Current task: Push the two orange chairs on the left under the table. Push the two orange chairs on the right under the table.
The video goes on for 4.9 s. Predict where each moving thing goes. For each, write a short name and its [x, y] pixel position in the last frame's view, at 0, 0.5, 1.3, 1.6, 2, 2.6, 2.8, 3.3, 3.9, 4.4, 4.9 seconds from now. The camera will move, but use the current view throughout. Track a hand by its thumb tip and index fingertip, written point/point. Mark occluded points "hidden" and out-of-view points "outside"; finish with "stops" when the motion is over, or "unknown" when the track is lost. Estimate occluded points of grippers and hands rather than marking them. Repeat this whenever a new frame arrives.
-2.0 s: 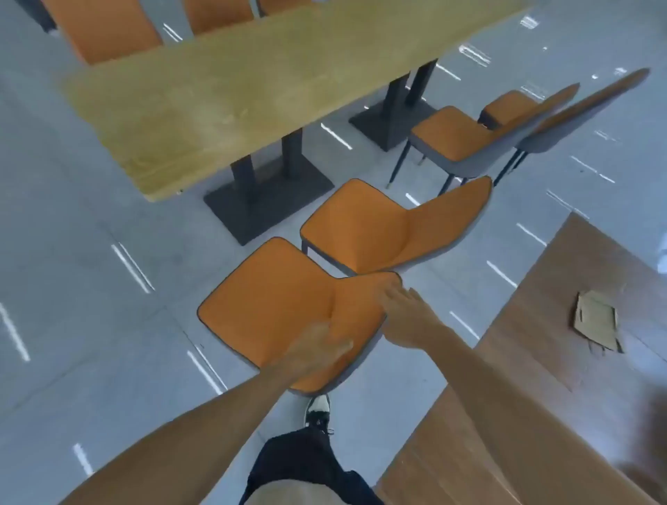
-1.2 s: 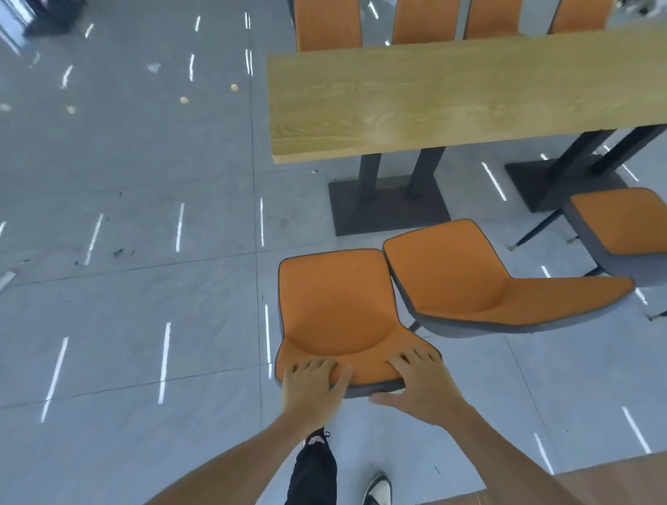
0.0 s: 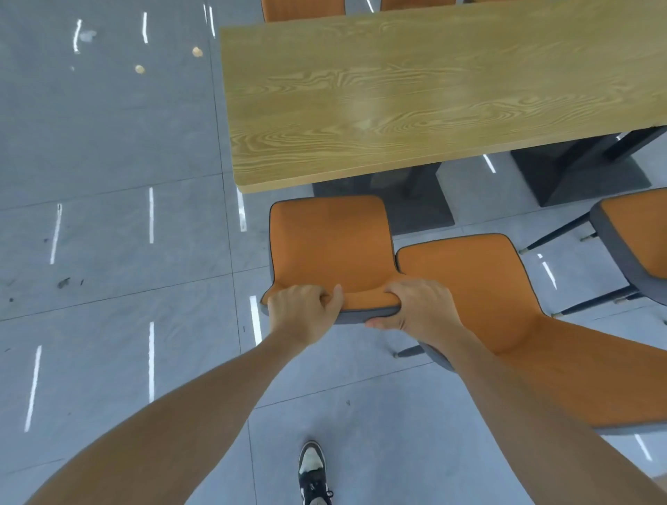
orange chair with grey back: [505, 318] [505, 318] [473, 299] [472, 304] [465, 297] [452, 245] [450, 236] [448, 234] [393, 225] stops
orange chair with grey back: [638, 239] [638, 239] [638, 239] [638, 239] [638, 239] [638, 239] [638, 239] [638, 239] [638, 239] [657, 251] outside
left hand: [337, 284]/[313, 315] [328, 273]/[311, 301] [611, 400]/[563, 374] [630, 403]/[612, 424] [578, 350]/[571, 374] [559, 251]/[550, 277] [558, 237]/[544, 266] [553, 248]/[550, 270] outside outside outside
right hand: [366, 319]/[387, 300] [360, 302]/[375, 284] outside/[653, 383] outside [650, 347]/outside [614, 250]/[626, 265] [607, 237]/[616, 253] [615, 239]/[608, 252] outside outside outside

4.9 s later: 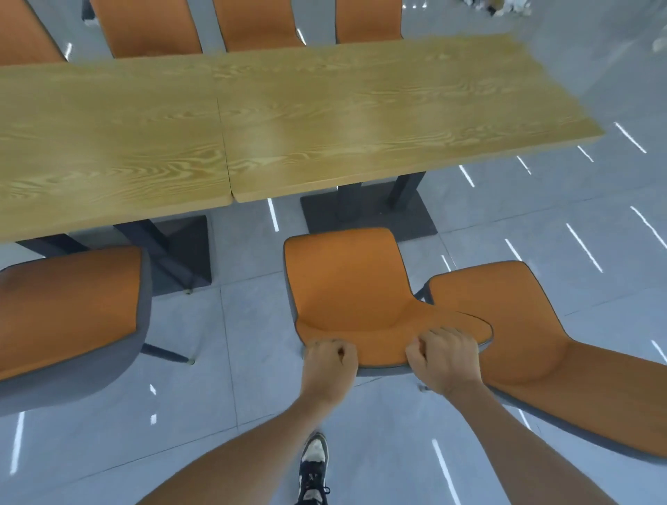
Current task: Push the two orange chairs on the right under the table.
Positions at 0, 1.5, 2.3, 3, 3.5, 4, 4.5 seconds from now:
orange chair with grey back: [356, 300] [357, 256] stops
orange chair with grey back: [532, 344] [532, 344] [547, 319] [518, 245] [507, 224] [512, 223] [529, 217]
left hand: [341, 348]/[337, 370] outside outside/[664, 399] [598, 252]/[587, 272] [579, 227]/[570, 244] [573, 229]/[567, 249] [608, 220]/[602, 241]
right hand: [420, 337]/[433, 358] outside outside [659, 241]/outside [629, 218]/[638, 231] [625, 219]/[638, 232] [665, 215]/[664, 222]

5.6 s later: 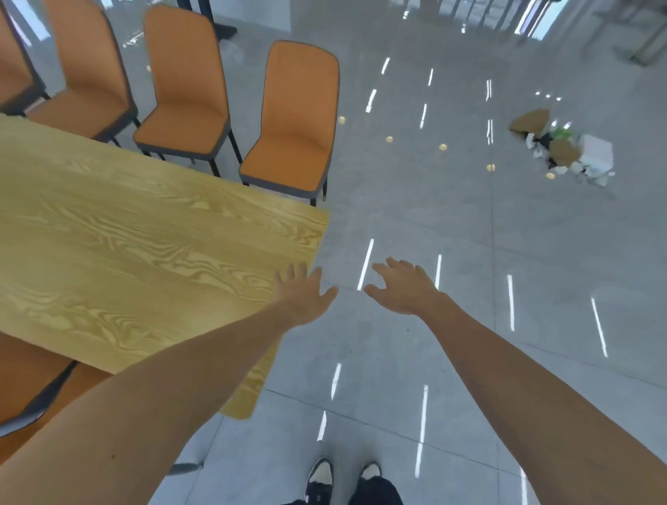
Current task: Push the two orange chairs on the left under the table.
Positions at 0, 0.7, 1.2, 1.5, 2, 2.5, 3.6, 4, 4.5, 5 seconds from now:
orange chair with grey back: [295, 125] [295, 125] [295, 125] [295, 125] [295, 125] [296, 125] [262, 160] [251, 179] [253, 182] [249, 186]
left hand: [335, 287]/[317, 267] [357, 132]/[342, 141] [331, 71]/[320, 81] [320, 54]/[315, 64] [300, 54]/[295, 68] [314, 65]/[320, 78] [285, 88]/[296, 88] [275, 105]/[286, 106] [275, 110]/[287, 107] [272, 109]/[281, 109]
right hand: [368, 285]/[377, 266] [376, 129]/[378, 132] [346, 61]/[347, 69] [324, 39]/[319, 44] [296, 34]/[286, 39] [302, 50]/[295, 53] [256, 78]/[257, 70] [244, 93]/[246, 85] [248, 94]/[248, 85] [245, 87]/[244, 96]

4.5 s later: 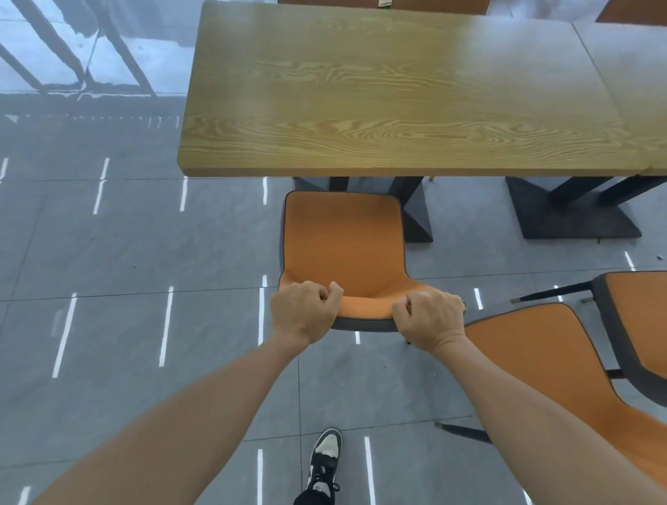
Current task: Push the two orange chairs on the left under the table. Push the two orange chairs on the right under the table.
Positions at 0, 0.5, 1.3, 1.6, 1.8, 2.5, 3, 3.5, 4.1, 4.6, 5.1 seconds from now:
orange chair with grey back: [563, 385] [563, 385] [563, 385] [577, 406] [572, 403] [539, 318] [544, 355] [533, 343] [489, 252] [488, 245] [395, 234]
left hand: [332, 282]/[317, 317] [341, 288]/[331, 316] outside outside outside outside outside outside [588, 285]/[571, 306] [596, 277]/[574, 296] outside
right hand: [404, 297]/[421, 319] [420, 307]/[421, 316] outside outside outside outside outside outside [641, 285]/[650, 304] [644, 277]/[634, 288] outside

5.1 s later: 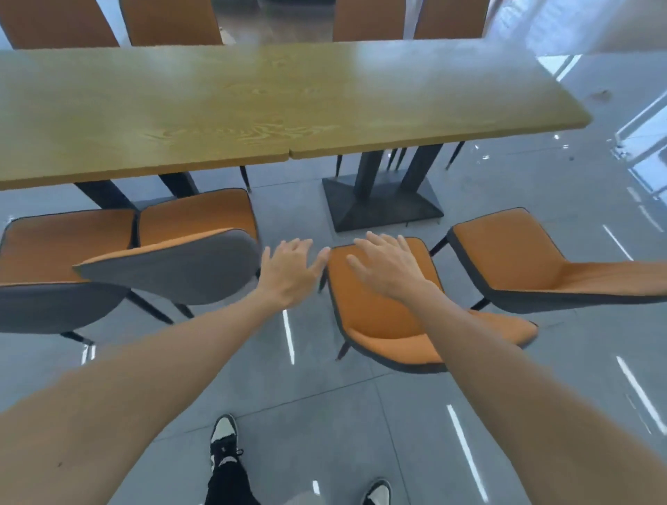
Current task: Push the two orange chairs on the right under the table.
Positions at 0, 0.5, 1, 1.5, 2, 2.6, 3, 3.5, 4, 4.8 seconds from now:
orange chair with grey back: [396, 312] [403, 301] [406, 280] [410, 223] [413, 212] [418, 220] stops
orange chair with grey back: [532, 266] [532, 266] [532, 266] [532, 266] [532, 266] [511, 265] [510, 271] [503, 244] [492, 222] [489, 214]
left hand: [325, 250]/[308, 244] [466, 360]/[439, 355] [440, 295]/[423, 317] [446, 210]/[432, 234] [452, 199]/[442, 219] outside/[634, 272] [657, 278]/[660, 294] [627, 233]/[626, 248] [601, 194]/[597, 207] [609, 191]/[576, 204]
right hand: [350, 256]/[355, 240] [492, 352]/[498, 361] [488, 294]/[498, 312] [486, 211]/[492, 227] [486, 197]/[481, 206] outside outside [651, 232]/[661, 244] [622, 195]/[631, 206] [613, 194]/[618, 207]

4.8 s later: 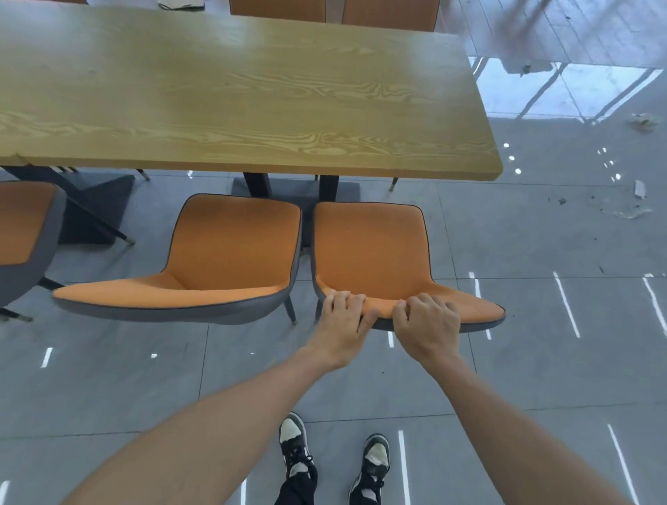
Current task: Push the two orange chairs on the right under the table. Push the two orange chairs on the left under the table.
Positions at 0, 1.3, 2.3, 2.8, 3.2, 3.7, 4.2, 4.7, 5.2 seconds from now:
orange chair with grey back: [221, 262] [237, 269] [245, 267] [244, 258] [244, 256] [242, 252] [241, 251] [232, 257] [102, 291]
orange chair with grey back: [377, 262] [384, 263] [389, 273] [384, 265] [380, 262] [379, 261] [378, 260] [377, 262] [224, 269]
left hand: [373, 306]/[361, 306] [270, 313]/[275, 309] [254, 324]/[272, 302] [261, 313]/[272, 303] [262, 308]/[269, 303] [261, 306]/[268, 301] [260, 305]/[268, 300] [270, 310]/[272, 279] outside
right hand: [405, 306]/[411, 328] [407, 317]/[393, 296] [408, 340]/[392, 324] [399, 334]/[385, 321] [399, 328]/[388, 319] [401, 329]/[392, 323] [402, 328]/[392, 323] [359, 317]/[352, 283] outside/[8, 210]

